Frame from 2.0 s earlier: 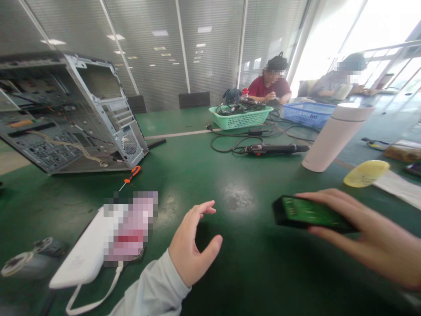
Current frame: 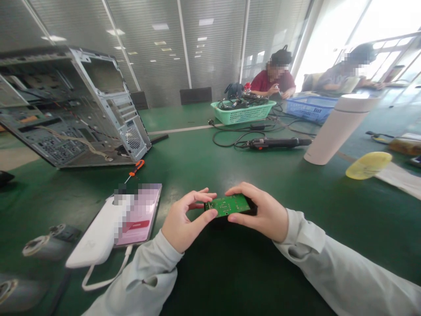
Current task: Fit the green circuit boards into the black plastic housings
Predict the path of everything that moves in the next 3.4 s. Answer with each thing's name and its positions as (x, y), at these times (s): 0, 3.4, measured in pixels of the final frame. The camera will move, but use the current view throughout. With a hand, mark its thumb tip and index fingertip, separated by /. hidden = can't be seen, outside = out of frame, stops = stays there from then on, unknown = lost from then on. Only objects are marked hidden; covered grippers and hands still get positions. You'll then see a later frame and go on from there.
green circuit board with display: (228, 205) (190, 189)
left hand: (215, 210)/(211, 203) (199, 197)/(191, 194)
right hand: (227, 218)/(227, 196) (322, 202)/(303, 183)

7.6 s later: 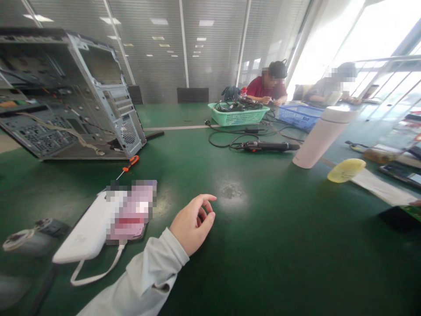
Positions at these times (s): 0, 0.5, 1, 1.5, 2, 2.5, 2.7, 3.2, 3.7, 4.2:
green circuit board with display: (413, 212) (351, 203) (311, 196) (219, 195) (222, 198) (225, 200) (228, 198) (230, 202) (226, 207) (203, 193)
black plastic housing: (403, 219) (403, 219) (308, 204) (220, 203) (229, 200) (228, 201) (232, 200) (235, 204) (238, 208) (236, 202)
left hand: (212, 214)/(216, 202) (212, 214)/(216, 202) (211, 213)/(215, 200) (193, 195)/(203, 192) (193, 189)/(206, 198) (208, 205)/(211, 191) (211, 208)/(212, 194) (213, 209)/(213, 201) (220, 218)/(217, 197) (194, 194)/(202, 196)

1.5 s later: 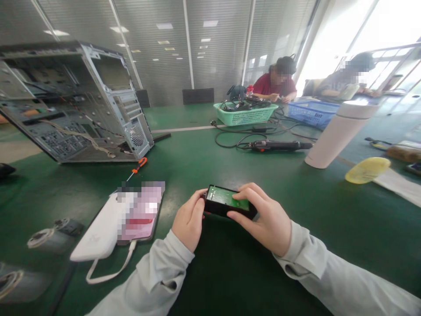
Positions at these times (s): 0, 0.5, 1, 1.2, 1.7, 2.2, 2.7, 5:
green circuit board with display: (228, 197) (231, 200) (235, 202) (238, 200) (239, 204) (235, 210) (211, 195) (210, 189)
black plastic housing: (229, 205) (238, 202) (238, 204) (241, 202) (245, 207) (248, 211) (246, 204) hidden
left hand: (201, 197)/(211, 194) (200, 190)/(214, 200) (216, 207)/(219, 192) (220, 210)/(220, 195) (222, 211)/(222, 203) (229, 221)/(225, 199) (202, 196)/(210, 198) (205, 191)/(212, 194)
right hand: (232, 208)/(236, 201) (241, 195)/(231, 211) (243, 208)/(236, 199) (244, 206)/(240, 189) (238, 216)/(239, 192) (237, 218)/(237, 198) (243, 216)/(240, 179) (336, 222)/(320, 196)

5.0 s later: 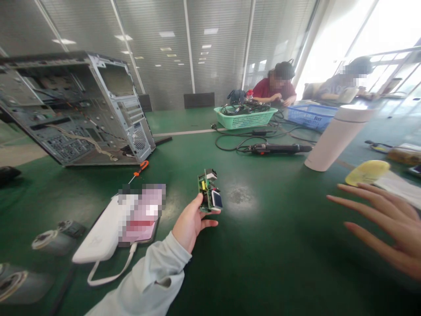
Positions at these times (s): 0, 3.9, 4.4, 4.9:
green circuit board with display: hidden (323, 200) (227, 205) hidden
black plastic housing: hidden (319, 203) (228, 209) (235, 208)
left hand: (205, 193)/(212, 197) (212, 206)/(215, 199) (202, 198)/(210, 195) (203, 198)/(216, 204)
right hand: (336, 225)/(319, 199) (330, 216)/(320, 191) (229, 217)/(233, 203) (237, 194)/(238, 210)

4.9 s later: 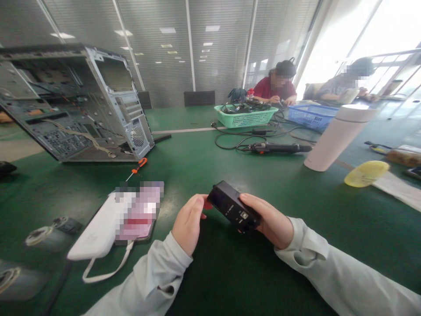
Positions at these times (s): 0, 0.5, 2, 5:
green circuit board with display: hidden hidden (233, 209) (213, 193)
black plastic housing: (234, 206) (234, 195) (237, 206) hidden
left hand: (201, 196)/(214, 202) (203, 197)/(207, 188) (226, 219)/(225, 200) (214, 196)/(211, 193)
right hand: (235, 193)/(236, 209) (240, 192)/(236, 195) (232, 218)/(231, 192) (334, 211)/(320, 176)

